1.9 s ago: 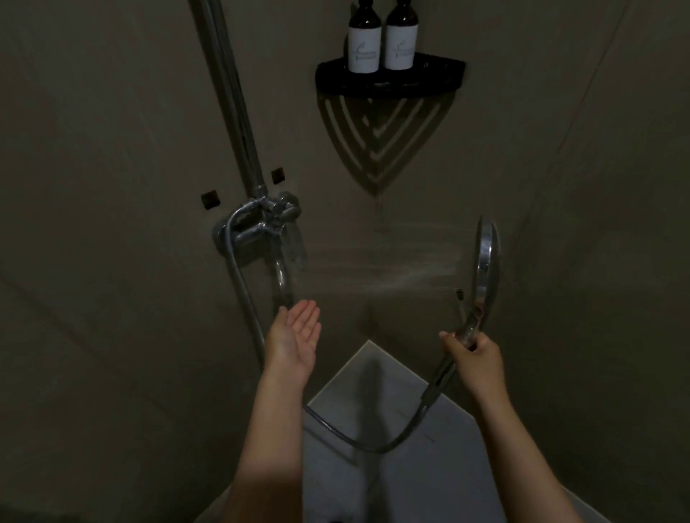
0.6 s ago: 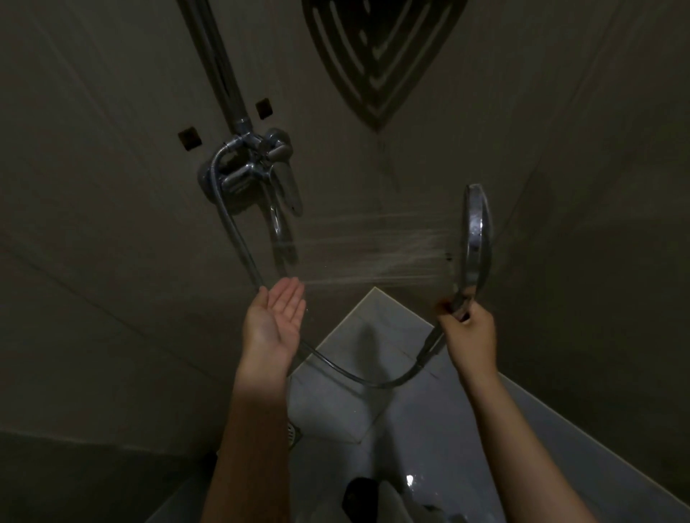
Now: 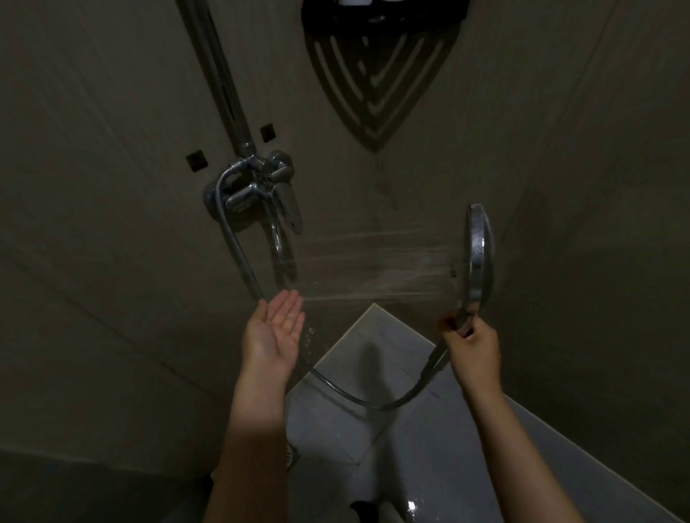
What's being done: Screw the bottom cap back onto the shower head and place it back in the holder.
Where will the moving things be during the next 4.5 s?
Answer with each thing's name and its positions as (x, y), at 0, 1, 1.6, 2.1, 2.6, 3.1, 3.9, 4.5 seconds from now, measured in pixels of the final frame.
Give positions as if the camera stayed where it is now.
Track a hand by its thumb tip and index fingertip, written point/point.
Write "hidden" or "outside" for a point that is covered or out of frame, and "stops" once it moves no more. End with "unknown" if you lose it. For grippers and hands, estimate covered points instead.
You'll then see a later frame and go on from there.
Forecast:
chrome handheld shower head: (477, 274) (574, 263) (537, 239) (488, 219) (472, 222) (472, 220) (451, 214) (444, 209)
white toothbrush with black bristles: (459, 299) (552, 285) (516, 262) (470, 239) (456, 243) (454, 242) (438, 236) (431, 231)
left hand: (266, 299)/(289, 291) (338, 261)/(358, 254) (311, 235)/(331, 231) (279, 203)/(297, 201) (301, 230)/(318, 233) (298, 226)/(309, 225) (297, 231)/(300, 223) (299, 228)/(305, 225)
right hand: (438, 323)/(439, 325) (516, 304)/(519, 299) (483, 278)/(491, 271) (442, 255)/(449, 254) (426, 256)/(434, 258) (428, 256)/(428, 262) (413, 248)/(420, 249) (410, 243)/(411, 251)

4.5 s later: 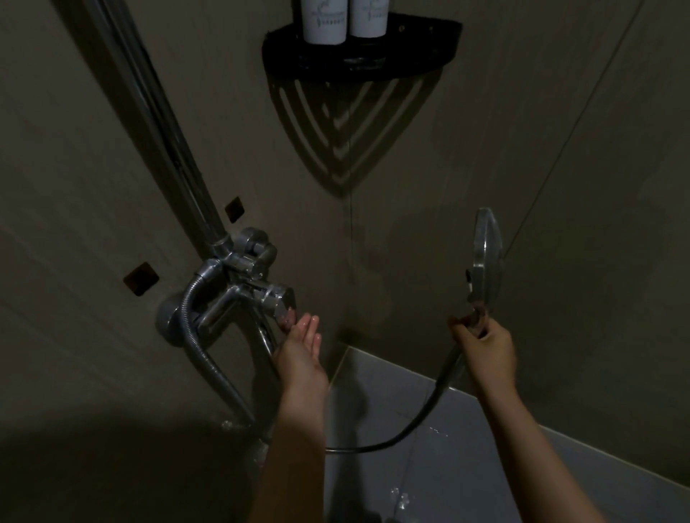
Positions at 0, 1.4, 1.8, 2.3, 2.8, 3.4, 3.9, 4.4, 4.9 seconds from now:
chrome handheld shower head: (485, 275) (643, 130) outside hidden hidden hidden hidden hidden hidden
chrome faucet lever: (281, 307) (316, 328) (316, 328) hidden hidden hidden hidden hidden hidden
left hand: (303, 327)/(303, 316) (519, 291)/(509, 255) (532, 151)/(534, 119) outside outside outside unknown
right hand: (451, 320)/(457, 331) (522, 237)/(525, 229) (544, 99)/(534, 111) outside outside unknown

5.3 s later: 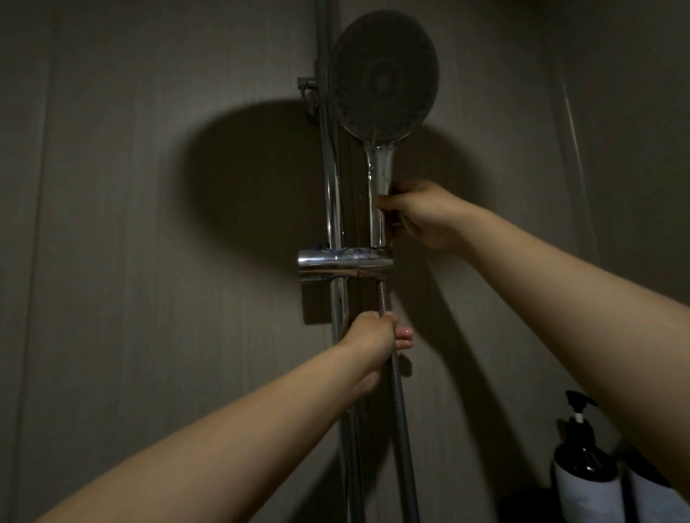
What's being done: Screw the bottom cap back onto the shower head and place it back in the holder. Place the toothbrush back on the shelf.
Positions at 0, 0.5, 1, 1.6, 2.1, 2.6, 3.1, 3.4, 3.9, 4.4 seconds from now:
white toothbrush with black bristles: (408, 221) (427, 221) (449, 220) (495, 346) outside outside outside outside outside outside
left hand: (391, 315)/(395, 317) (397, 327)/(404, 326) (409, 304)/(400, 290) (489, 347)/(502, 364) outside outside outside outside outside outside
right hand: (375, 203)/(373, 200) (377, 209)/(375, 208) (455, 236)/(434, 236) (507, 370)/(528, 360) outside outside outside outside outside outside

